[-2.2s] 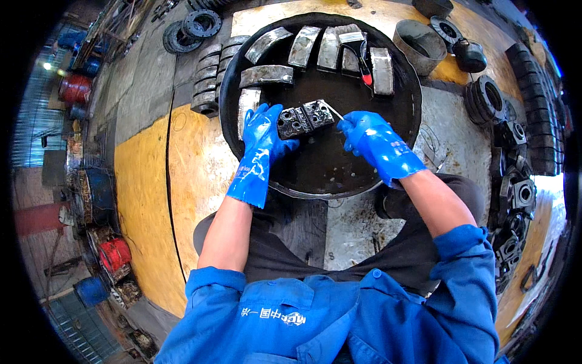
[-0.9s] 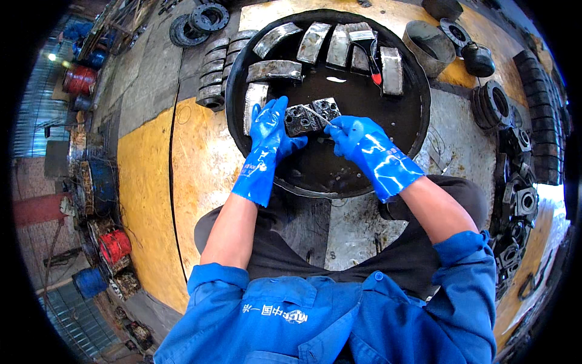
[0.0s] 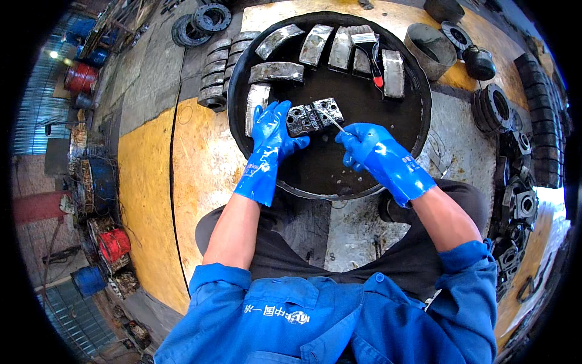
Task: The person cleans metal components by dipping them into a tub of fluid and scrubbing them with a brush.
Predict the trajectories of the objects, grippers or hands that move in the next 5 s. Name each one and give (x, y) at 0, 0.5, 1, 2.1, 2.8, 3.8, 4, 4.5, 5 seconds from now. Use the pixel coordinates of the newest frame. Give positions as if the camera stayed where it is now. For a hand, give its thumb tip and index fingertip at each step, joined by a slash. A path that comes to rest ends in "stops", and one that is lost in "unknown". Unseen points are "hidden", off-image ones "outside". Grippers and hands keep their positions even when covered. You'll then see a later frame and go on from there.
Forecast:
brush with red-tipped black handle: (369, 56) (369, 56) (369, 56) (369, 56) (369, 56) (369, 56) (369, 56) (367, 46) (363, 110)
right hand: (340, 137)/(338, 141) (334, 145)/(335, 147) (346, 132)/(343, 138) (348, 143)/(350, 145) (347, 141)/(349, 147) (429, 81)/(428, 71) (394, 76)/(379, 48) (378, 70)/(363, 56) (364, 110)/(360, 106)

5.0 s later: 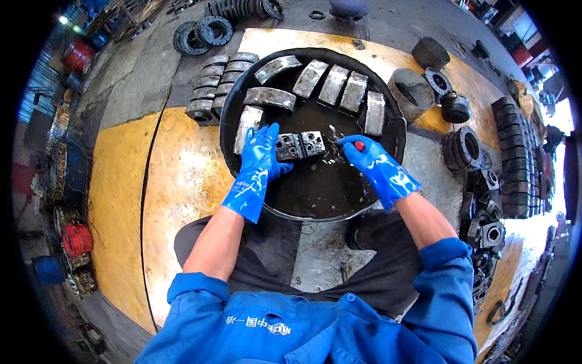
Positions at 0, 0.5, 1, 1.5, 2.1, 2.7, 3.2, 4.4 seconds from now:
brush with red-tipped black handle: (344, 145) (324, 137) (318, 141) (295, 154) (330, 138) (319, 133) (306, 132) (316, 134)
right hand: (344, 145)/(341, 141) (327, 140)/(322, 132) (324, 152)/(315, 144) (307, 169)/(292, 161) (336, 140)/(331, 133) (322, 120)/(318, 117) (313, 122)/(307, 119) (320, 124)/(316, 122)

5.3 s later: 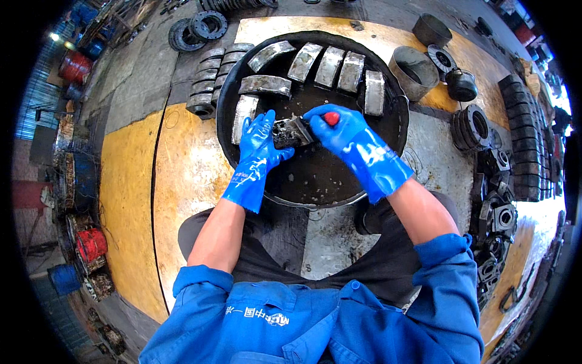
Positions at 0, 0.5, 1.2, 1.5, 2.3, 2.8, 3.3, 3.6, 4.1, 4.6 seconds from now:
curved metal block with holes: (293, 132) (295, 128) (292, 131) (300, 129) (357, 130) (342, 132) (333, 132) (318, 140) (313, 140) hidden
brush with red-tipped black handle: (310, 126) (300, 139) (313, 127) (335, 125) (377, 119) (373, 124) (360, 122) (351, 131) (347, 128) (332, 100)
left hand: (289, 155)/(270, 113) (290, 154)/(270, 112) (289, 155)/(269, 113) (293, 154)/(275, 111) (345, 129)/(348, 118) (316, 142)/(328, 113) (310, 142)/(316, 124) (299, 154)/(303, 132) (286, 153)/(300, 126) (292, 105)/(318, 108)
right hand: (310, 120)/(306, 116) (307, 147)/(301, 138) (323, 136)/(315, 128) (338, 128)/(333, 119) (372, 117)/(369, 115) (375, 115)/(370, 120) (361, 117)/(359, 123) (352, 119)/(348, 126) (347, 116)/(345, 118) (334, 98)/(332, 91)

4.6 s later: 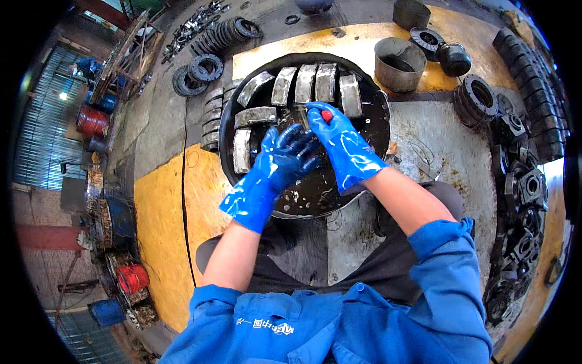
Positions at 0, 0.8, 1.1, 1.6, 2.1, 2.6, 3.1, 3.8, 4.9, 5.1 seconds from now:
brush with red-tipped black handle: (310, 115) (308, 114) (290, 116) (294, 104) (305, 101) (307, 107) (302, 110) (314, 110) stops
left hand: (276, 128)/(302, 125) (295, 210)/(320, 202) (190, 301)/(195, 295) (123, 275)/(129, 271) (117, 276)/(123, 273) (127, 282)/(133, 279) (269, 307)/(276, 307) (282, 314)/(289, 316) stops
right hand: (310, 113)/(310, 107) (312, 99)/(307, 103) (307, 95)/(299, 98) (333, 81)/(305, 90) (324, 94)/(314, 87) (333, 95)/(321, 88) (326, 98)/(316, 88) (344, 98)/(328, 91) stops

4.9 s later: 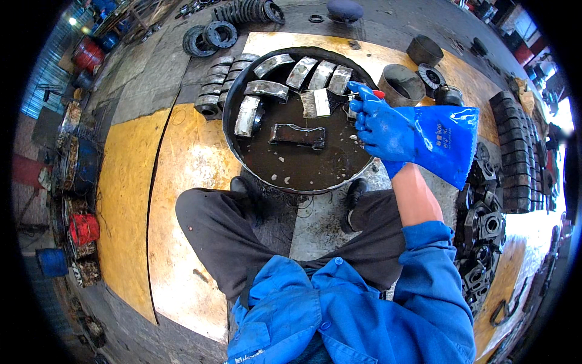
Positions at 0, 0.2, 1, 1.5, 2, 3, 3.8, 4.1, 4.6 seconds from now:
brush with red-tipped black handle: (335, 100) (335, 101) (349, 93) (357, 85) (359, 85) (344, 91) (336, 98) (343, 94) (332, 100)
left hand: (237, 292)/(243, 298) (236, 292)/(242, 298) (439, 230)/(443, 168) (391, 176)/(383, 147) (294, 144)/(297, 120) (348, 136)/(351, 124) (348, 122)/(359, 119) (338, 121)/(354, 116) (329, 106)/(349, 113)
right hand: (362, 97)/(353, 87) (360, 97)/(351, 88) (386, 83)/(366, 83) (372, 78)/(369, 86) (364, 77)/(358, 86) (343, 86)/(341, 85) (342, 94)/(338, 92) (348, 91)/(342, 90) (343, 99)/(333, 97)

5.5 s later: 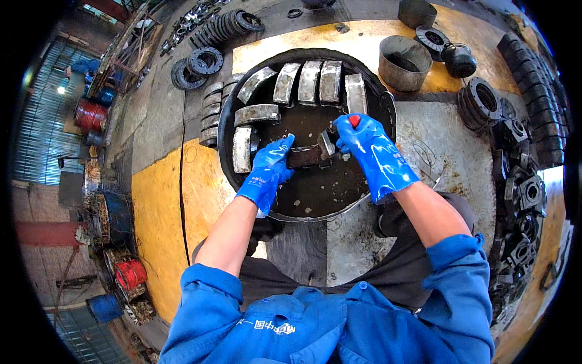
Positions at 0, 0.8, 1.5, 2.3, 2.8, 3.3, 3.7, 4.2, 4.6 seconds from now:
curved metal block with holes: (306, 157) (308, 159) (308, 154) (319, 148) (299, 155) (298, 144) (276, 146) stops
brush with red-tipped black handle: (335, 136) (346, 128) (347, 138) (346, 138) (328, 148) (315, 143) (298, 149) stops
left hand: (291, 170)/(293, 137) (305, 186)/(290, 150) (320, 170)/(313, 146) (313, 118)/(321, 128) (295, 129)/(302, 137) (317, 160)/(283, 136) (286, 157)/(262, 139) (276, 144)/(267, 137) (282, 144)/(265, 137)
right hand: (337, 120)/(337, 134) (350, 116)/(351, 122) (352, 122)/(354, 136) (347, 127)/(343, 135) (332, 137)/(326, 144) (312, 141)/(307, 148) (299, 148)/(299, 156) (318, 145)/(308, 142) (295, 148)/(293, 149)

